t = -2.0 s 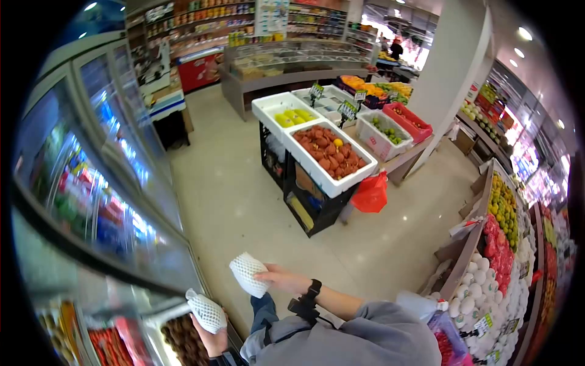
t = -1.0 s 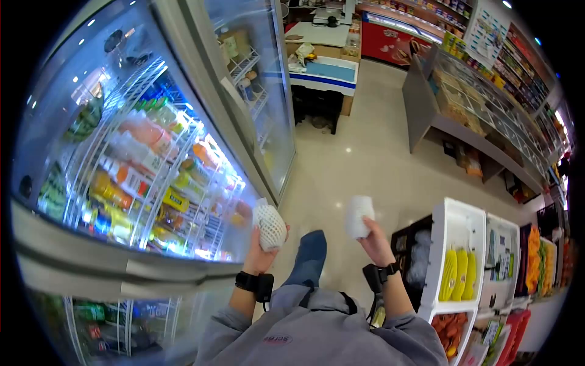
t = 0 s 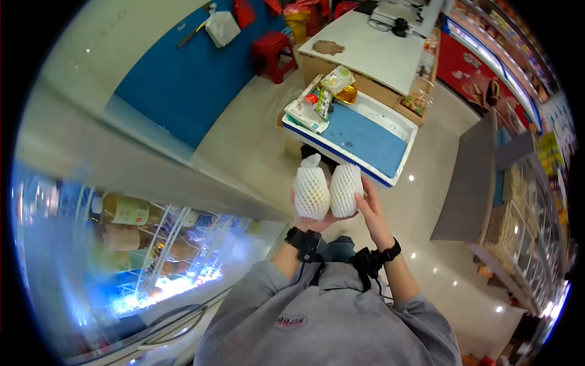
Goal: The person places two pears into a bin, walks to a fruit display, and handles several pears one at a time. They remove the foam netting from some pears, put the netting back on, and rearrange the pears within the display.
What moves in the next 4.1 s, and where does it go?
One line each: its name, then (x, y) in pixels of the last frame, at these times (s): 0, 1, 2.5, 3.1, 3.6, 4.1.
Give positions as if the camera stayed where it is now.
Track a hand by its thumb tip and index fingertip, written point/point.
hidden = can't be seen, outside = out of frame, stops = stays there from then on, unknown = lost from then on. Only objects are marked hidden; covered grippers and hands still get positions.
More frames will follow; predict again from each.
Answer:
pear in white foam net: (312, 190) (277, 111) hidden hidden hidden hidden
left hand: (285, 191)/(325, 179) (273, 104)/(279, 113) (324, 235)/(317, 232) outside outside outside
right hand: (357, 197)/(362, 177) (327, 86)/(327, 92) (353, 203)/(344, 201) (277, 364)/(269, 362) outside outside

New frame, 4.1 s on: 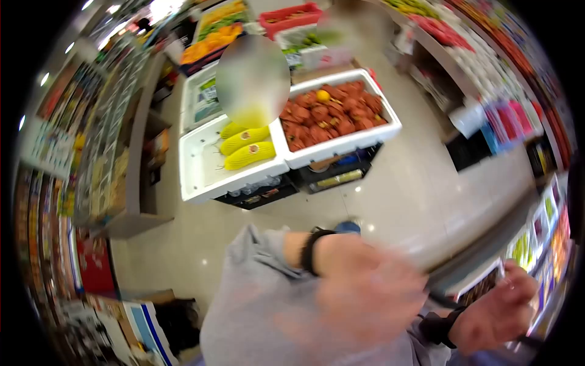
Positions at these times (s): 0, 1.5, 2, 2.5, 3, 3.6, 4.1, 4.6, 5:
left hand: (332, 240)/(326, 232) (534, 146)/(539, 139) (549, 146)/(546, 147) (551, 137)/(552, 135) (552, 125)/(551, 126) (542, 95)/(543, 94) (529, 75)/(529, 74) (522, 71)/(521, 70) (513, 72)/(513, 73)
right hand: (394, 259)/(397, 249) (547, 188)/(548, 193) (561, 174)/(560, 177) (561, 153)/(561, 153) (559, 137)/(559, 141) (541, 98)/(542, 101) (524, 76)/(524, 77) (517, 68)/(516, 65) (511, 58)/(510, 56)

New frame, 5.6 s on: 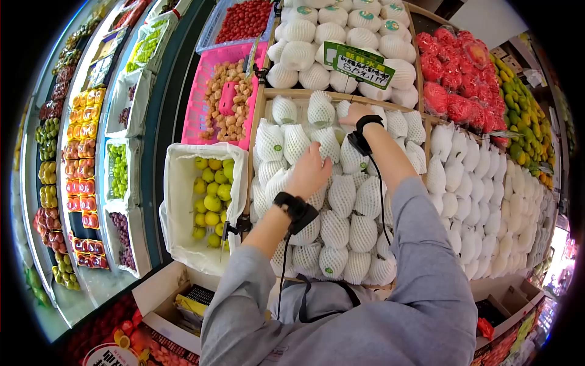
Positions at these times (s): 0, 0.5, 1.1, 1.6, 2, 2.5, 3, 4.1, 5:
pear in white foam net: (346, 112) (371, 129) (381, 222) (380, 227) stops
pear in white foam net: (325, 144) (326, 138) (324, 137) (329, 215) (320, 215) stops
pear in white foam net: (320, 108) (320, 108) (320, 108) (320, 108) (320, 107) (328, 156) (289, 224) (286, 232) (289, 227)
green pear in thin plastic wrap: hidden hidden hidden (332, 139) (332, 139) (332, 139) (332, 139) (333, 175) (309, 303)
white foam net sleeve: hidden hidden hidden (334, 125) (334, 125) (334, 125) (334, 125) (309, 177) (288, 299)
left hand: (328, 161)/(318, 148) (341, 148)/(319, 133) (335, 145)/(307, 120) (335, 229)/(319, 197) (329, 232)/(318, 207) (302, 236)/(288, 211) (290, 241)/(275, 216) (275, 254)/(255, 228) (295, 319)/(284, 298)
right hand: (341, 122)/(354, 113) (378, 148)/(384, 119) (373, 234)/(397, 214) (350, 144)/(362, 128) (309, 107)/(326, 104) (315, 161)/(327, 148) (305, 215)/(306, 203) (341, 153)/(318, 156) (319, 314)/(304, 293)

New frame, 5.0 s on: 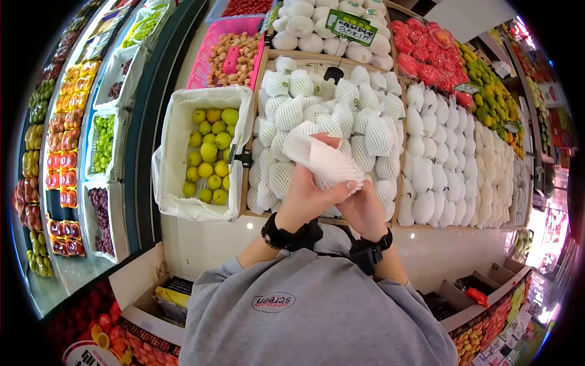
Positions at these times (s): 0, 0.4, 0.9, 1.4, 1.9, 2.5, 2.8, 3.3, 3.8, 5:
green pear in thin plastic wrap: (340, 177) (367, 197) (399, 205) (430, 197) (401, 187) (404, 209) (394, 212) (368, 242) (376, 246) (390, 190)
white foam net sleeve: (324, 161) (300, 141) (349, 240) (359, 208) (356, 209) (363, 186) (362, 190) (346, 205) (330, 212) (338, 203)
left hand: (338, 173)/(328, 142) (306, 149)/(305, 123) (358, 251)/(373, 221) (359, 236)/(365, 193) (355, 224)/(347, 169) (351, 188)/(339, 172) (339, 195)/(330, 194) (323, 207)/(318, 206) (294, 201)/(303, 185) (338, 223)/(337, 195)
right hand: (358, 174)/(336, 162) (387, 191)/(362, 176) (381, 227)/(410, 186) (432, 219)/(425, 175) (404, 203)/(405, 164) (410, 232)/(403, 191) (394, 230)/(397, 193) (361, 265)/(368, 226) (376, 275)/(368, 220) (389, 202)/(394, 173)

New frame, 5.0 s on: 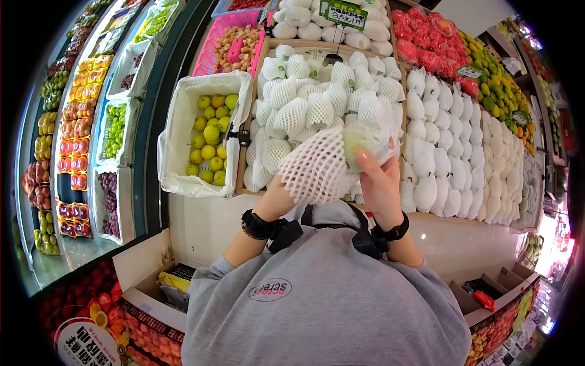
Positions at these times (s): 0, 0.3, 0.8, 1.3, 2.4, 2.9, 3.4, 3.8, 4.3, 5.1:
green pear in thin plastic wrap: (366, 146) (356, 149) (332, 158) (330, 165) (348, 157) (354, 153) (378, 117) (382, 93) (368, 95) hidden
white foam net sleeve: (316, 166) (316, 164) (320, 162) (326, 166) (346, 155) (354, 151) (378, 117) (382, 93) (368, 95) hidden
pear in white foam net: (343, 76) (343, 76) (343, 76) (343, 76) (343, 76) (343, 76) (343, 76) (343, 76) (327, 49) (329, 75)
left hand: (316, 185)/(315, 158) (326, 182)/(323, 153) (320, 180)/(320, 153) (325, 177)/(330, 158) (348, 186)/(353, 168) (352, 153)/(348, 127) (323, 80)/(316, 81) (322, 64)/(321, 59) (313, 73)/(311, 69) (312, 68)/(311, 68)
right hand: (360, 153)/(370, 129) (342, 165)/(365, 135) (344, 166)/(351, 136) (357, 185)/(364, 176) (367, 158)/(352, 151) (351, 177)/(370, 140) (376, 115)/(373, 107) (385, 78)/(386, 76) (330, 34)/(328, 33) (317, 67)/(334, 61)

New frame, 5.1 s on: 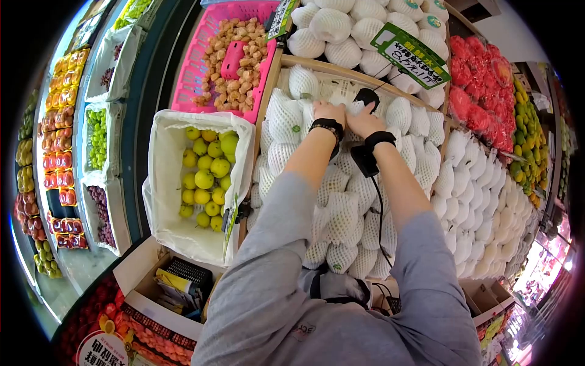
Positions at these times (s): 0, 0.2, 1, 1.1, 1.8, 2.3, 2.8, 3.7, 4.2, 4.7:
green pear in thin plastic wrap: hidden hidden (331, 93) (336, 90) (332, 82) (403, 262) (341, 323) (328, 328) (311, 320) (319, 318)
white foam net sleeve: hidden hidden (327, 84) (332, 82) (328, 72) (421, 246) (358, 320) (354, 325) (378, 279) (362, 288)
left hand: (340, 116)/(338, 112) (341, 118)/(338, 112) (341, 109)/(329, 84) (345, 105)/(329, 82) (333, 79)/(321, 64) (405, 274)/(410, 229) (346, 336)/(331, 309) (324, 336)/(329, 312) (285, 321)/(312, 306) (301, 316)/(320, 302)
right hand: (347, 117)/(371, 107) (352, 115)/(363, 113) (343, 134)/(357, 115) (344, 134)/(361, 113) (345, 113)/(344, 102) (423, 268)/(430, 240) (369, 326)/(373, 324) (365, 322)/(363, 315) (395, 286)/(398, 275) (381, 292)/(379, 282)

